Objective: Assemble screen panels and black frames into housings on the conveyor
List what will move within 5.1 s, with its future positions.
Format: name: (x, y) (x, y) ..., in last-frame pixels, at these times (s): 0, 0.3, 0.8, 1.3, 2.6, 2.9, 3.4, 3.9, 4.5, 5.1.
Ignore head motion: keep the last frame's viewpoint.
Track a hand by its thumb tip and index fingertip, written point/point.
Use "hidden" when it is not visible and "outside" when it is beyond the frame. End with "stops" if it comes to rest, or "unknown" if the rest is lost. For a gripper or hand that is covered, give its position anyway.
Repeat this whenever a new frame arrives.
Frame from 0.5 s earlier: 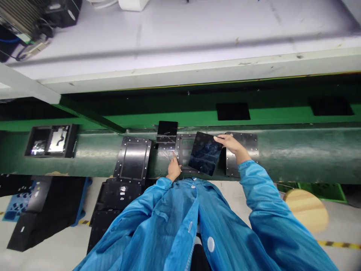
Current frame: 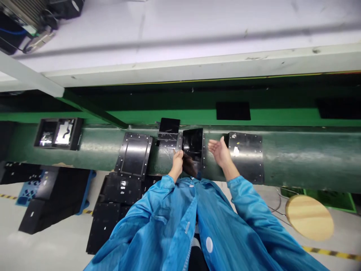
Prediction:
left hand: (183, 150)/(183, 156) (181, 152)/(181, 157) (178, 151)/(179, 156) (178, 151)/(181, 154) (182, 157)/(180, 154) (182, 167)/(178, 164) (182, 169)/(179, 165) (188, 143)/(186, 136) (188, 142)/(187, 138) (142, 160)/(137, 152)
right hand: (224, 134)/(208, 143) (205, 153)/(197, 159) (209, 155)/(199, 161) (193, 147)/(194, 149) (197, 155)/(200, 149) (200, 169)/(205, 166) (200, 170)/(205, 170) (205, 143)/(209, 139) (204, 140)/(207, 139) (179, 157)/(178, 158)

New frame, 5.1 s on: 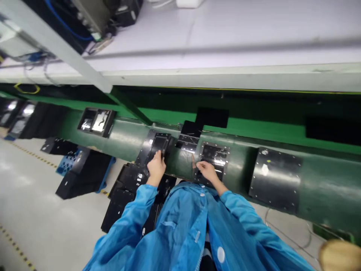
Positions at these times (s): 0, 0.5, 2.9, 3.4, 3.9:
black housing back cover: (158, 151) (211, 165) (298, 187) stops
black housing back cover: (146, 153) (146, 153) (156, 147) (202, 165) (211, 162)
right hand: (199, 163)/(198, 164) (224, 169)/(224, 170) (173, 157)/(176, 158) (205, 162)/(210, 161) (207, 160)/(212, 161)

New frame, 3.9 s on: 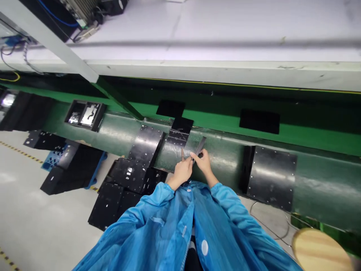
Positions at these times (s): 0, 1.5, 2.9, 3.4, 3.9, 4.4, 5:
glossy black screen panel: (170, 108) (158, 105) (210, 165) (211, 157) (208, 158) stops
black housing frame with openings: (198, 153) (211, 163) (210, 158) stops
black housing back cover: (193, 154) (147, 146) stops
left hand: (191, 162)/(192, 160) (161, 113)/(149, 108) (205, 149)/(202, 152) (207, 158)/(205, 160) (199, 166)/(194, 168) (196, 166)/(190, 166) (194, 169)/(189, 171)
right hand: (191, 154)/(197, 155) (221, 157)/(228, 153) (217, 166)/(212, 166) (217, 158)/(216, 160) (217, 159)/(217, 163) (217, 164)/(220, 166) (213, 176)/(217, 179)

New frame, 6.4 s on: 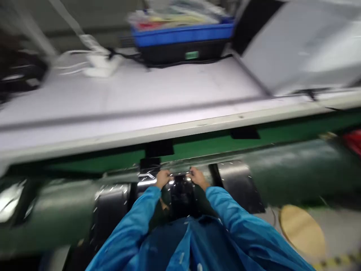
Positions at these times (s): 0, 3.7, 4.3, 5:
black housing frame with openings: hidden (176, 202) (170, 202) (188, 186)
black housing back cover: hidden (171, 208) (159, 199) (109, 212)
left hand: (173, 179)/(171, 177) (171, 203)/(176, 197) (152, 201)/(154, 202) (91, 213)/(97, 213)
right hand: (187, 175)/(188, 172) (172, 200)/(175, 192) (166, 195)/(169, 192) (193, 175)/(194, 176)

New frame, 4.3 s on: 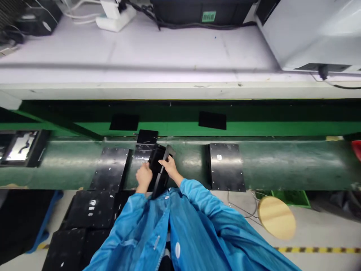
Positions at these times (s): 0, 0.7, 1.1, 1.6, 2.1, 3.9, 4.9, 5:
glossy black screen panel: (124, 122) (124, 122) (117, 122) (117, 120) (147, 140) (177, 165) stops
black housing frame with openings: (163, 171) (183, 165) (181, 165) (176, 164) stops
black housing back cover: (154, 166) (112, 169) stops
left hand: (148, 167)/(149, 170) (94, 168)/(99, 170) (114, 127)/(104, 123) (103, 119)/(97, 120) (125, 146)/(125, 147) unknown
right hand: (160, 162)/(164, 162) (189, 155)/(191, 156) (185, 161)/(189, 160) (172, 164)/(173, 165) (152, 162)/(150, 163) (184, 175)/(186, 179) (187, 180)/(192, 178) (184, 181)/(190, 179)

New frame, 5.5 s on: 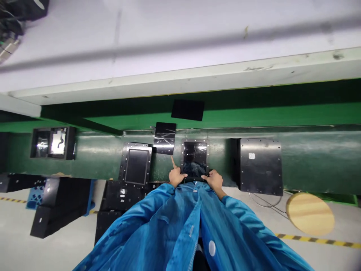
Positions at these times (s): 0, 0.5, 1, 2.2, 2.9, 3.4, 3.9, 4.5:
black housing back cover: (137, 165) (137, 165) (137, 165) (154, 170) (193, 162) (241, 166) (266, 166) (266, 166)
left hand: (186, 175)/(180, 176) (185, 147)/(182, 140) (187, 149)/(184, 145) (144, 169)/(141, 165) (183, 162)/(182, 159) (226, 166)/(223, 160) (148, 154)/(142, 148) (140, 165)/(127, 159)
right hand: (202, 177)/(209, 176) (204, 149)/(210, 142) (203, 149)/(205, 144) (176, 170)/(176, 169) (206, 160)/(206, 162) (266, 163)/(263, 167) (235, 159)/(233, 159) (139, 163)/(144, 165)

